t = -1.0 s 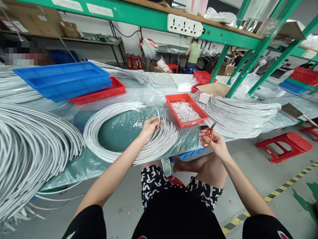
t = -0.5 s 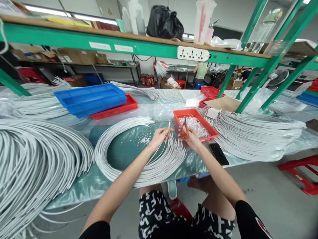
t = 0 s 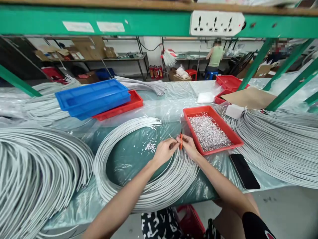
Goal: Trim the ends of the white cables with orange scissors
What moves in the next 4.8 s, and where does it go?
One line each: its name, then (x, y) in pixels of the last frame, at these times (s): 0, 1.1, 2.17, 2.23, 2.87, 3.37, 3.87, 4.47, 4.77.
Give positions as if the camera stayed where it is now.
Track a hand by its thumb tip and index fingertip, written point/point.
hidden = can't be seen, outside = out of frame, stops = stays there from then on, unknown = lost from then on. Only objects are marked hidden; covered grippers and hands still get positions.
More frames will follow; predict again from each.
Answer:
orange-handled scissors: (181, 141) (159, 131) (173, 143) (174, 145) (169, 140) (166, 145) (165, 149) (167, 151) (167, 150)
white cable: (174, 141) (174, 144) (179, 142) (180, 143) (178, 145) stops
left hand: (179, 144)/(177, 147) (160, 130)/(159, 132) (172, 147)/(176, 144) (171, 147)/(176, 143) (170, 142)/(170, 138) (166, 148)/(166, 149) (166, 151)/(164, 154) (172, 153)/(166, 156) (172, 153)/(167, 156)
right hand: (176, 139)/(177, 139) (174, 144)/(174, 146) (181, 141)/(176, 141) (182, 140)/(177, 142) (180, 142)/(174, 145) (179, 143)/(175, 148) (180, 143)/(176, 148) stops

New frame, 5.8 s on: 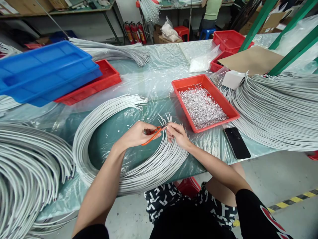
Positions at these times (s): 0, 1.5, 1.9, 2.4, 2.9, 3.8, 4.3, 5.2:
orange-handled scissors: (155, 133) (154, 134) (155, 134) (153, 133) (153, 129) (151, 128) (152, 126) (137, 117)
left hand: (162, 134)/(152, 139) (161, 135)/(152, 140) (162, 135)/(153, 140) (160, 135)/(154, 138) (165, 131)/(163, 128) (164, 130)/(160, 131) (164, 127)/(156, 132) (149, 119)/(146, 122)

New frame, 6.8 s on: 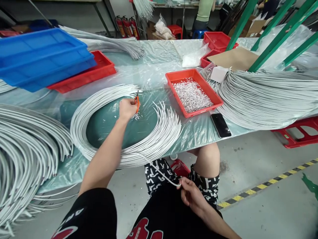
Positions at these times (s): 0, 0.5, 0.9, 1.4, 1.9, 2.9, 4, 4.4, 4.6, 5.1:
orange-handled scissors: (137, 103) (140, 104) (143, 102) (150, 106) (148, 106) (150, 106) (150, 107) (148, 106) (150, 107) (153, 133)
white cable: (161, 173) (163, 158) (165, 155) hidden hidden hidden hidden hidden hidden hidden
left hand: (141, 102)/(138, 106) (143, 103)/(142, 107) (145, 103)/(143, 107) (153, 107)/(149, 111) (151, 106)/(148, 111) (152, 107)/(147, 112) (153, 108)/(147, 112) (151, 107)/(149, 111) (151, 107)/(149, 111) (157, 132)/(146, 135)
right hand: (181, 179)/(181, 185) (180, 157)/(180, 158) (181, 162)/(183, 167) (186, 133)/(184, 130) (165, 124)/(168, 123) (179, 140)/(178, 139) (174, 133)/(173, 133) (164, 126)/(163, 129) (167, 126)/(165, 130) (168, 126)/(165, 130)

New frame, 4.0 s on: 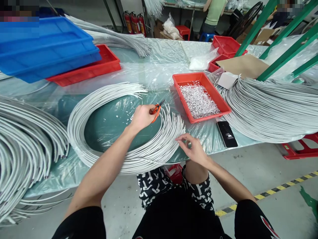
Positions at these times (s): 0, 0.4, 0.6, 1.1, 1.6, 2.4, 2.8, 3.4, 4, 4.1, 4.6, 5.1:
orange-handled scissors: (156, 111) (154, 110) (156, 110) (158, 140) (155, 144) (158, 145) (159, 146) (158, 146) (158, 148) (157, 149) (156, 151) (151, 152)
white cable: (177, 141) (172, 139) (174, 135) (175, 135) (173, 137) (174, 138) (174, 138) (173, 138) (173, 140) (172, 140) (171, 140) (170, 144)
left hand: (159, 112)/(152, 116) (157, 111)/(154, 114) (157, 111)/(154, 114) (162, 139)/(151, 142) (161, 143)/(152, 149) (166, 145)/(154, 151) (165, 145)/(158, 150) (165, 146)/(153, 152) (165, 148)/(152, 154) (165, 149)/(153, 155) (165, 150)/(153, 158) (159, 154)/(152, 158)
right hand: (180, 141)/(179, 141) (171, 134)/(168, 136) (173, 134)/(170, 137) (175, 134)/(171, 138) (174, 135)/(168, 138) (173, 137)/(168, 141) (174, 137)/(171, 141) (173, 138)/(168, 141) (172, 138)/(169, 143) (172, 140)/(168, 143) (170, 139)/(167, 144) (171, 143)/(168, 149)

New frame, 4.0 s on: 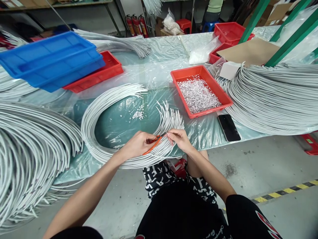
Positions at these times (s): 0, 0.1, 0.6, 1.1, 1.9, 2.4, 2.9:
orange-handled scissors: (155, 143) (154, 144) (153, 146) (147, 147) (141, 151) (143, 149) (139, 141)
white cable: (169, 135) (168, 135) (167, 135) (164, 138) (154, 152) (155, 147) (158, 143)
left hand: (161, 143)/(150, 149) (161, 143)/(151, 150) (161, 145)/(150, 153) (154, 149)/(150, 152) (153, 149)/(149, 156) (154, 148)/(149, 152) (147, 139)/(144, 142)
right hand: (167, 133)/(165, 138) (167, 135)/(165, 138) (166, 134)/(164, 139) (164, 138)/(163, 143) (155, 154)/(152, 157) (156, 146)/(154, 149) (158, 142)/(157, 145)

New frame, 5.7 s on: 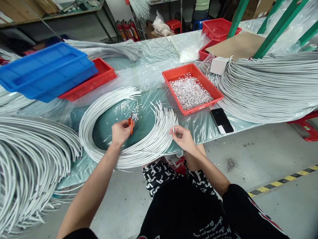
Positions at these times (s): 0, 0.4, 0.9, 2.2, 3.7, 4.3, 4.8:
orange-handled scissors: (131, 125) (156, 135) (157, 144) (149, 153) (136, 160) (138, 155) (127, 122)
white cable: (174, 132) (173, 134) (171, 137) (163, 141) (150, 155) (151, 156) (166, 140)
left hand: (135, 122)/(133, 126) (158, 135)/(154, 139) (159, 144)/(154, 149) (155, 153)/(152, 160) (149, 154)/(145, 159) (151, 153)/(141, 164) (134, 121)/(132, 126)
right hand: (171, 134)/(170, 132) (174, 130)/(171, 134) (170, 133)/(168, 140) (163, 142)/(160, 143) (150, 155)/(149, 162) (151, 156)/(151, 160) (167, 140)/(164, 141)

